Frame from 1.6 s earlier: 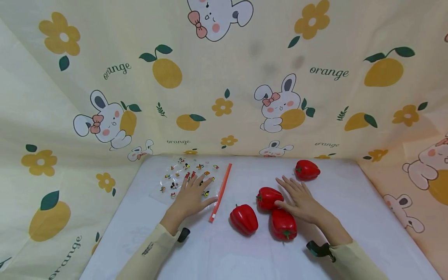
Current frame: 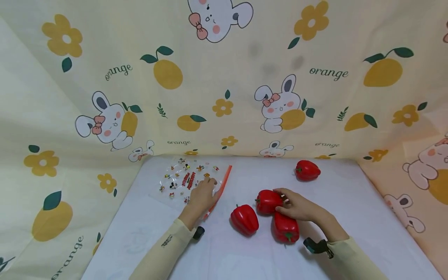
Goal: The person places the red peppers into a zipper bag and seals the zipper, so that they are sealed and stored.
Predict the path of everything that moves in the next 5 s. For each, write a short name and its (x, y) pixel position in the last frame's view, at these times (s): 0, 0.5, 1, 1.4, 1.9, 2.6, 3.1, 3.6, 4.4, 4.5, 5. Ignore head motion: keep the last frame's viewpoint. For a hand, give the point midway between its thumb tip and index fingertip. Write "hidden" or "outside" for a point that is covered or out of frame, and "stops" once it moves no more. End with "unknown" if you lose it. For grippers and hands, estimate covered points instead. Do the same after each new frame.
red bell pepper: (270, 201) (265, 199) (254, 188) (244, 183) (234, 182) (228, 183) (225, 181) (221, 178) (213, 173) (212, 172) (208, 178)
right hand: (278, 201) (274, 200) (263, 191) (253, 186) (243, 182) (239, 185) (236, 181) (230, 179) (225, 178) (226, 178) (230, 181)

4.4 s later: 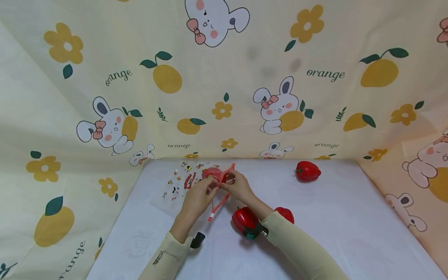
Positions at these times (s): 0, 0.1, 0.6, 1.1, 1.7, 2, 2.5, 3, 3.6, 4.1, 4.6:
red bell pepper: (214, 175) (212, 174) (206, 181) stops
red bell pepper: (246, 222) (246, 222) (246, 222) (246, 222) (246, 222) (246, 222) (245, 222) (246, 221) (244, 220) (242, 218) (240, 214)
right hand: (226, 180) (226, 180) (231, 183) (240, 189) (252, 204) (254, 210) (255, 216) (252, 220) (251, 223) (252, 219) (249, 215)

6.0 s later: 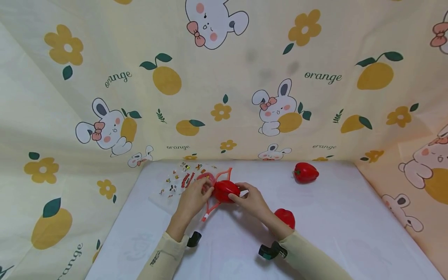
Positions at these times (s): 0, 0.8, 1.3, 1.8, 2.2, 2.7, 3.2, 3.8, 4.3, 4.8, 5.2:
red bell pepper: (227, 191) (223, 190) (221, 186) (218, 183) (217, 182) (214, 182) (212, 185) stops
right hand: (236, 190) (234, 192) (232, 188) (229, 184) (228, 184) (227, 184) (227, 185) (233, 185) (245, 192) (265, 204) (278, 212)

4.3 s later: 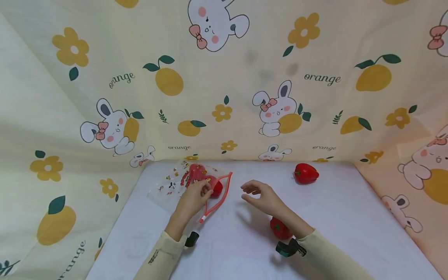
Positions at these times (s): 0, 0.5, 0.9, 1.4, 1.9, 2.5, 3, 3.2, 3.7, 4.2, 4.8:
red bell pepper: (283, 226) (283, 226) (283, 226) (284, 225) (284, 225) (282, 224) (266, 210) (257, 207) (244, 199) (229, 196) (224, 197)
right hand: (245, 192) (265, 204) (278, 212) (288, 217) (293, 220) (292, 219) (277, 210) (269, 207) (254, 200) (239, 197) (234, 198)

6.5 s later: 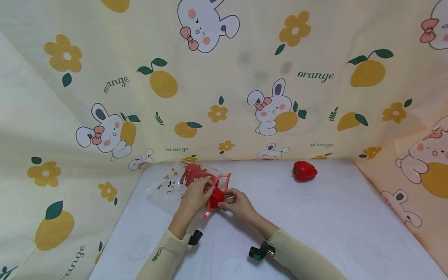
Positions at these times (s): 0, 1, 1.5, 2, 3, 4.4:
right hand: (225, 199) (218, 196) (219, 195) (233, 195) (271, 191) (307, 167)

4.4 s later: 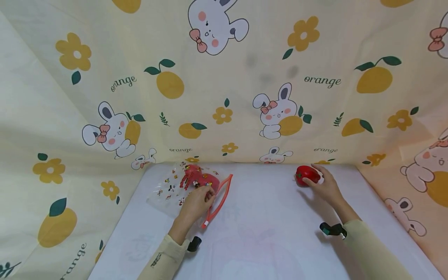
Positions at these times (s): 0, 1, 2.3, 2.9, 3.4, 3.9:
red bell pepper: (307, 176) (306, 176) (289, 181) (274, 185) (264, 188) (252, 193)
right hand: (311, 171) (314, 176) (298, 183) (284, 188) (274, 191) (262, 195)

